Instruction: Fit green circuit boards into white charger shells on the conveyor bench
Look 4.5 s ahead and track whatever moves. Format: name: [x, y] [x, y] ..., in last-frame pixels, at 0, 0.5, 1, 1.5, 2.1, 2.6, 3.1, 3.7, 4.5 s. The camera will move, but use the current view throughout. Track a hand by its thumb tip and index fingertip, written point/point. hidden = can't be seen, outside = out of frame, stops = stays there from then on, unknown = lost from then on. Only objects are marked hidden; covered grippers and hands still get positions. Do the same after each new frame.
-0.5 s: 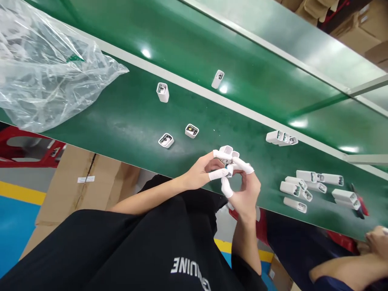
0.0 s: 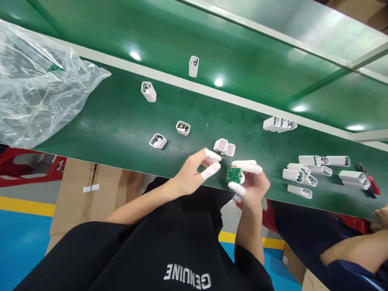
green circuit board: [235, 175] [242, 175] [231, 179] [231, 180] [227, 178] [223, 168] hidden hidden hidden
white charger shell: [221, 145] [219, 159] [217, 170] [217, 171] [216, 170] [213, 167] [227, 174] [227, 172] [242, 175]
left hand: [219, 163]/[220, 160] [217, 166]/[223, 153] [216, 177]/[229, 163] [217, 178]/[229, 164] [215, 178]/[227, 164] [217, 178]/[223, 161] [220, 190]/[226, 162] [230, 181]/[220, 171] [244, 179]/[237, 169]
right hand: [226, 180]/[238, 168] [231, 182]/[252, 169] [218, 189]/[241, 175] [221, 191]/[241, 176] [215, 186]/[234, 172] [212, 187]/[231, 174] [222, 186]/[234, 166] [233, 173]/[227, 170] [249, 172]/[242, 172]

